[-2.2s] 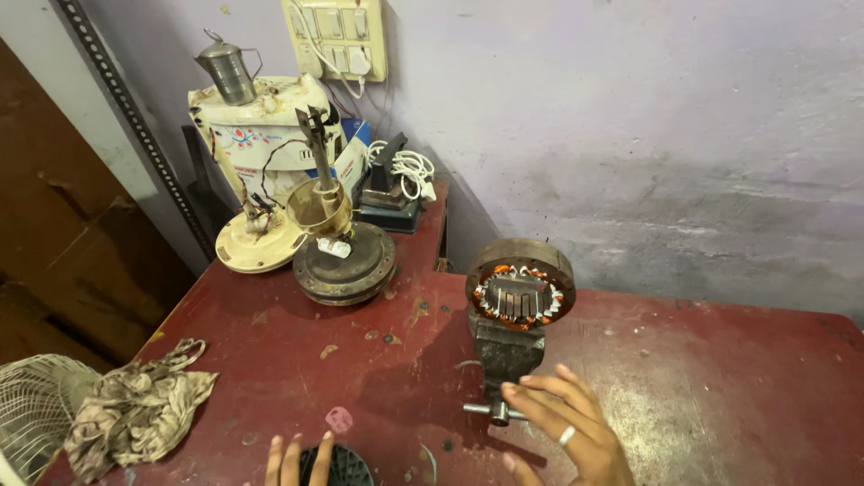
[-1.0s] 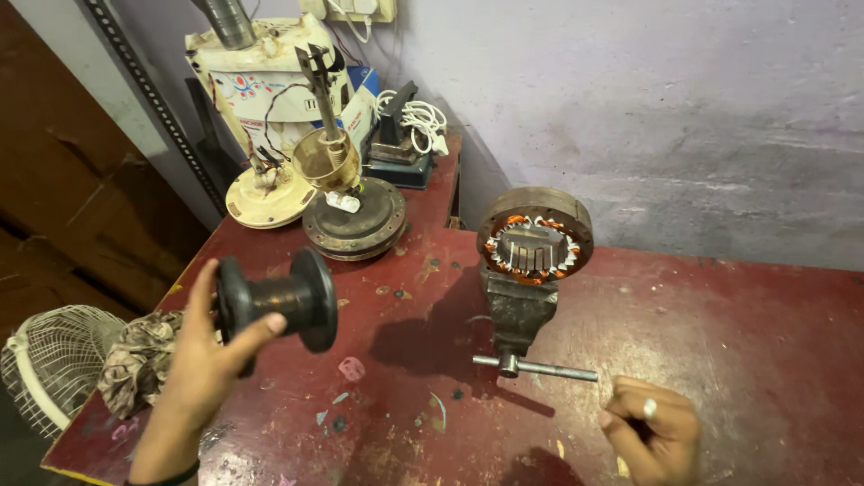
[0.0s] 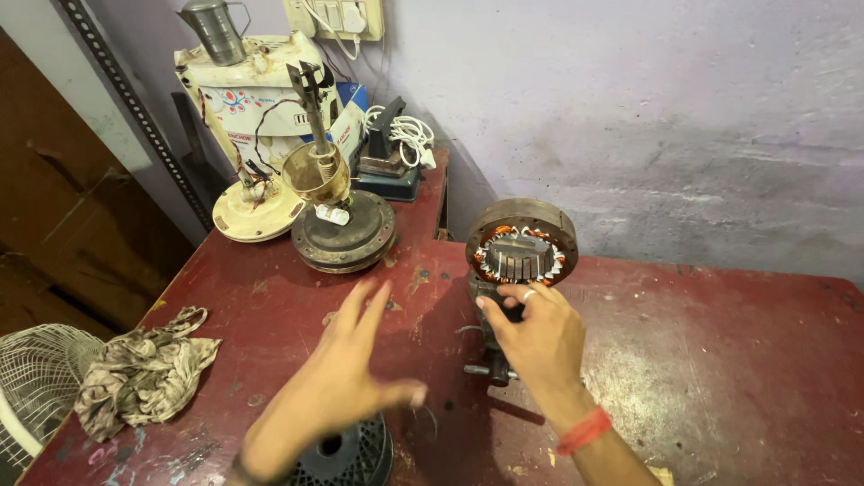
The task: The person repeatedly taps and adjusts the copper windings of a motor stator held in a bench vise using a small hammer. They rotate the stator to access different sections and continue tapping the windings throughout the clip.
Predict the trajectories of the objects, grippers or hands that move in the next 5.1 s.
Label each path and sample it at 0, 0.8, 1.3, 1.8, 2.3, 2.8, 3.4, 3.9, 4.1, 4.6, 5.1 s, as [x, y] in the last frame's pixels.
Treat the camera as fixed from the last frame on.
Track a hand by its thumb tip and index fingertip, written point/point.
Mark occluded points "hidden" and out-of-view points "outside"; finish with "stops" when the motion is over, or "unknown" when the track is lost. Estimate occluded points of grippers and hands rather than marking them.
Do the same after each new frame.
left hand: [418, 403]/[381, 285] [496, 276]/[495, 227] [492, 281]/[494, 227] [492, 282]/[491, 230] [484, 265]/[458, 218] [505, 315]/[485, 319] [499, 272]/[497, 304] [500, 267]/[505, 302] [499, 260]/[510, 293] [493, 278]/[497, 288] [493, 257]/[491, 286]
right hand: [483, 300]/[501, 291] [544, 338]/[545, 342] [547, 287]/[549, 289] [518, 261]/[518, 259] [502, 263]/[501, 256] [502, 262]/[492, 268] [596, 257]/[599, 221] [569, 181]/[526, 234] [567, 185]/[529, 236] [573, 188]/[532, 232] [537, 230]/[533, 226]

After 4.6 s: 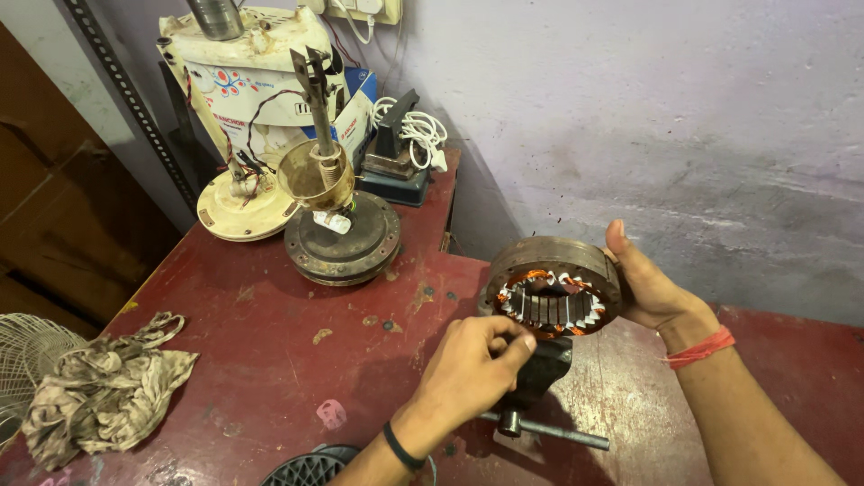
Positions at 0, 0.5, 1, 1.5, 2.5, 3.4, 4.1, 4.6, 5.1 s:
left hand: [529, 339]/[529, 347] [530, 314]/[524, 345] [536, 332]/[528, 333] [535, 340]/[520, 349] [525, 321]/[513, 358] [522, 318]/[514, 351] [514, 322]/[504, 354] stops
right hand: [621, 227]/[563, 268] [568, 265]/[561, 257] [563, 268]/[555, 249] [558, 286]/[551, 254] [560, 273]/[555, 255] [572, 267]/[564, 258] [571, 263]/[563, 260] [574, 264]/[565, 264] [579, 260]/[569, 263]

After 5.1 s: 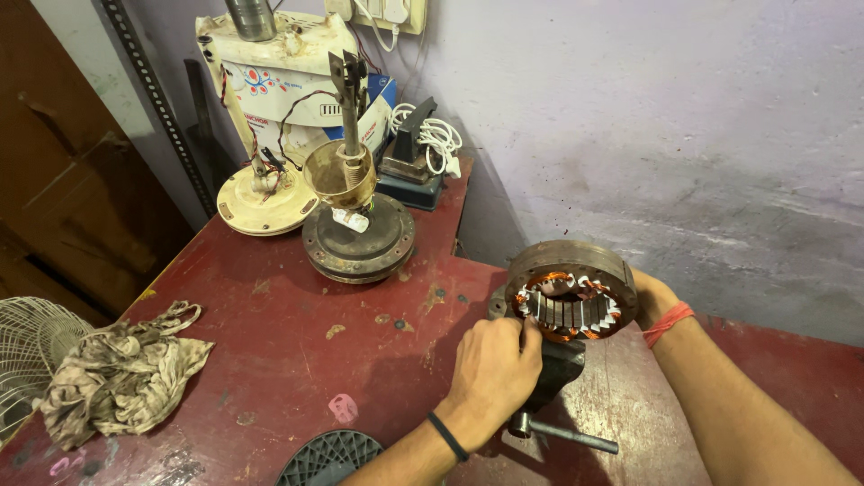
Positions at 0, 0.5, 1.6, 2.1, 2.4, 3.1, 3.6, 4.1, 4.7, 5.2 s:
left hand: [534, 320]/[522, 352] [534, 319]/[519, 352] [515, 292]/[511, 233] [521, 237]/[544, 263] [546, 236]/[560, 267] [497, 282]/[534, 279] [507, 255]/[534, 276] [500, 291]/[535, 289] [552, 324]/[531, 261] [549, 328]/[519, 342]
right hand: [589, 270]/[579, 272] [588, 271]/[577, 274] [644, 278]/[611, 266] [571, 366]/[580, 361] [535, 355]/[555, 357] [548, 349]/[548, 349] [540, 343]/[540, 348] [529, 348]/[530, 354] [644, 336]/[643, 288] [659, 232]/[571, 278]

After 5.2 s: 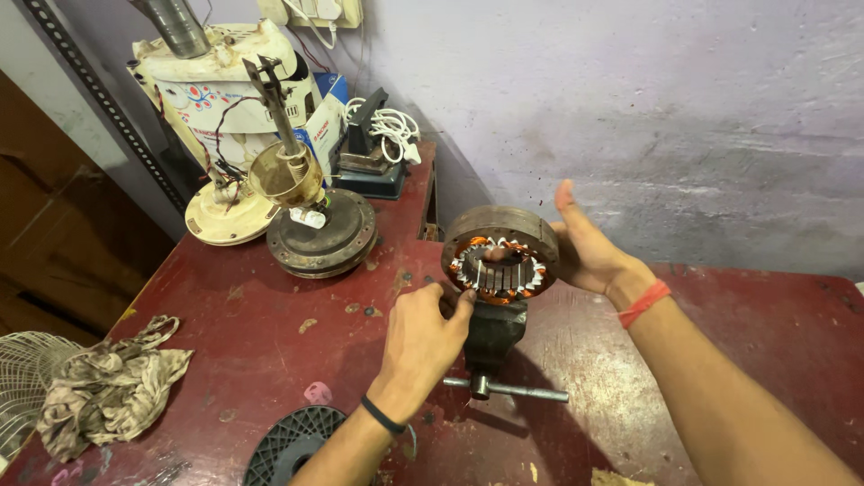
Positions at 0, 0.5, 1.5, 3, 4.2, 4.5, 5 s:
left hand: [470, 292]/[449, 310] [470, 287]/[456, 316] [466, 299]/[452, 316] [476, 293]/[468, 326] [469, 291]/[467, 243] [466, 293]/[466, 240] [468, 294]/[477, 255]
right hand: [573, 187]/[508, 244] [548, 186]/[501, 226] [495, 298]/[503, 258] [493, 299]/[494, 267] [490, 295]/[496, 262] [491, 295]/[499, 262] [485, 298]/[492, 260]

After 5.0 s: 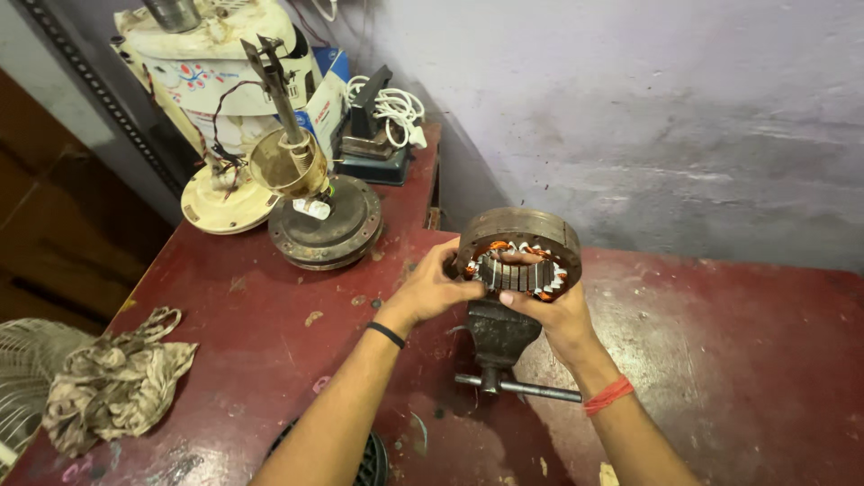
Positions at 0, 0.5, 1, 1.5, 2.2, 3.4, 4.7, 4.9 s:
left hand: [484, 292]/[493, 251] [487, 291]/[495, 243] [488, 291]/[478, 244] [487, 370]/[466, 343] outside/[434, 429] [500, 285]/[498, 310] [518, 318]/[512, 320] [521, 320]/[514, 318]
right hand: [504, 298]/[510, 259] [504, 296]/[513, 260] [513, 304]/[518, 259] [540, 349]/[543, 326] [489, 340]/[484, 319] [585, 305]/[578, 302] [617, 203]/[535, 253] [618, 207]/[533, 249]

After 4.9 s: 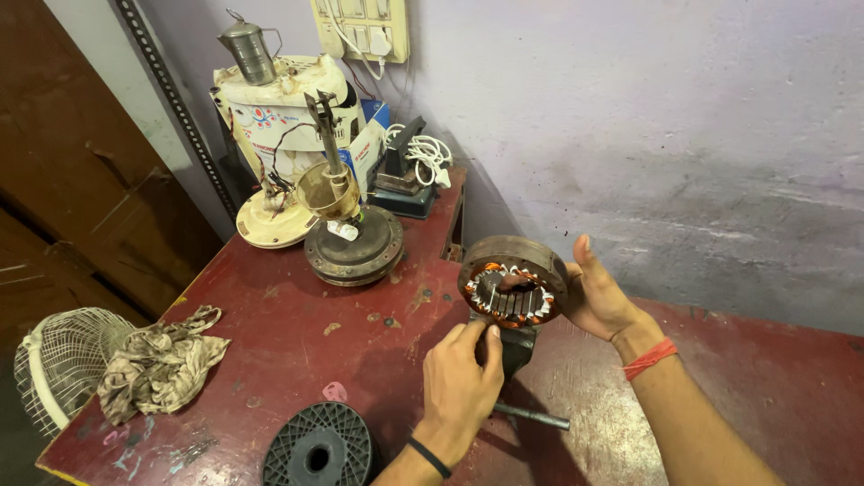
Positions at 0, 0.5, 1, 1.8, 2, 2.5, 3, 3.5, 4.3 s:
left hand: [494, 328]/[490, 328] [496, 333]/[494, 327] [484, 312]/[478, 332] [482, 304]/[475, 332] [481, 304]/[474, 331] [481, 306]/[475, 334] [487, 299]/[491, 328] [485, 302]/[492, 328] [482, 317]/[485, 350]
right hand: [589, 241]/[521, 275] [584, 237]/[519, 270] [569, 237]/[519, 256] [506, 320]/[525, 279] [497, 312]/[514, 280] [499, 316]/[503, 285] [575, 268]/[530, 261] [519, 262]/[507, 262] [518, 269]/[510, 264]

